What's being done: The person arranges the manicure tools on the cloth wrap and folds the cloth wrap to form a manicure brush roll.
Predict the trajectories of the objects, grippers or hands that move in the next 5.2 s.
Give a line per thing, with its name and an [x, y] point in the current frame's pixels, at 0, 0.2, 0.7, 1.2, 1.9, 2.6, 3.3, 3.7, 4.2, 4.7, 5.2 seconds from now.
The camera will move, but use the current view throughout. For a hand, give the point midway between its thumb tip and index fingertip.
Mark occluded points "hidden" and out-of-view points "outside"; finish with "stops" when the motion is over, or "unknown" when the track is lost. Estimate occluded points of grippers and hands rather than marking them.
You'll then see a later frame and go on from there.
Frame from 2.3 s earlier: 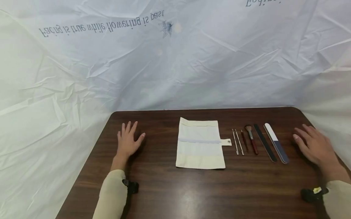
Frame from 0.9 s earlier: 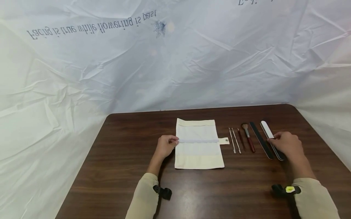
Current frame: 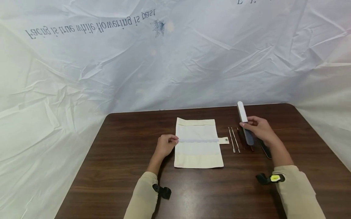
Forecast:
white and gray nail buffer: [245, 123] [235, 122] [203, 123] [191, 121] [185, 123] [182, 130] [182, 132] [181, 140] stops
left hand: [179, 141] [179, 141] [179, 141] [180, 140] [179, 141] [179, 140] [179, 140] [179, 140] [179, 139] [180, 138] [188, 141]
right hand: [245, 121] [235, 120] [204, 123] [192, 121] [187, 124] [184, 125] [186, 121] [184, 128] [184, 133] [194, 126] [241, 121]

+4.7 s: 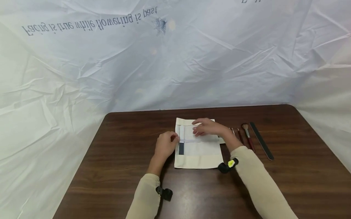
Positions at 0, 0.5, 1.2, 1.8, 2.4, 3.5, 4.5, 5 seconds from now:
black nail file: [262, 141] [262, 141] [262, 140] [262, 140] [255, 129] [206, 119] [196, 122] [192, 132]
left hand: [180, 138] [189, 142] stops
right hand: [195, 127] [242, 121] [264, 137] [264, 138] [256, 126] [209, 115] [199, 119] [194, 126]

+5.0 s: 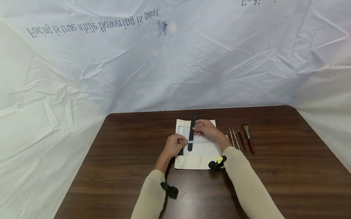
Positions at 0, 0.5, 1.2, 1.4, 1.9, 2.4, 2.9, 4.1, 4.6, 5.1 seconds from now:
black nail file: [192, 133] [191, 135] [191, 140] stops
large fluffy brush with red handle: [249, 139] [249, 139] [249, 139] [249, 139] [249, 139] [249, 139] [249, 139] [236, 126] [207, 122] [200, 126]
left hand: [188, 143] [188, 143] [188, 143] [188, 143] [188, 143] [195, 140] [197, 143] stops
right hand: [194, 127] [195, 124] [194, 129] [194, 132] [193, 133] [213, 124] [251, 123] [238, 118] [209, 115] [203, 120]

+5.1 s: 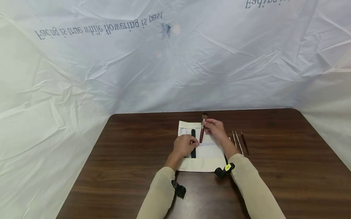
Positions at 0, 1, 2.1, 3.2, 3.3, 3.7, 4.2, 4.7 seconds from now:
large fluffy brush with red handle: [203, 128] [201, 139] [201, 142] stops
thin dark red brush: [245, 143] [245, 143] [245, 143] [246, 142] [246, 142] [247, 142] [246, 136] [233, 126]
left hand: [200, 145] [200, 144] [203, 143] [208, 145] stops
right hand: [206, 122] [202, 135] [215, 131] [247, 140] [248, 141] [249, 140] [249, 133] [232, 121]

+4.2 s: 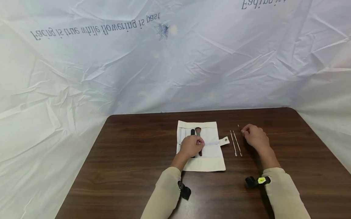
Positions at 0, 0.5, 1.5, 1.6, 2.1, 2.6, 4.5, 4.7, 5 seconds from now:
thin dark red brush: [243, 135] [231, 125] [205, 132] [205, 133] [206, 144] stops
metal cuticle pusher: [237, 143] [237, 143] hidden hidden hidden hidden [241, 143] [241, 140] [230, 123]
right hand: [246, 132] [229, 120] [205, 124] [205, 125] [207, 136] [206, 137] [242, 137] [239, 133] [232, 118]

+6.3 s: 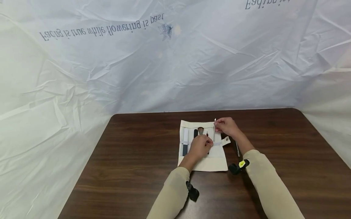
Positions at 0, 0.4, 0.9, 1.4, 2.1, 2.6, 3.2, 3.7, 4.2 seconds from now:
metal cuticle pusher: [214, 131] [214, 141] [214, 143] stops
metal cuticle pusher: [237, 144] [237, 144] [237, 144] [237, 144] [236, 143] [239, 140] [225, 123] [218, 130] [220, 143]
right hand: [216, 125] [216, 133] [217, 138] [222, 132] [238, 138] [237, 134] [227, 115] [219, 123] [221, 137]

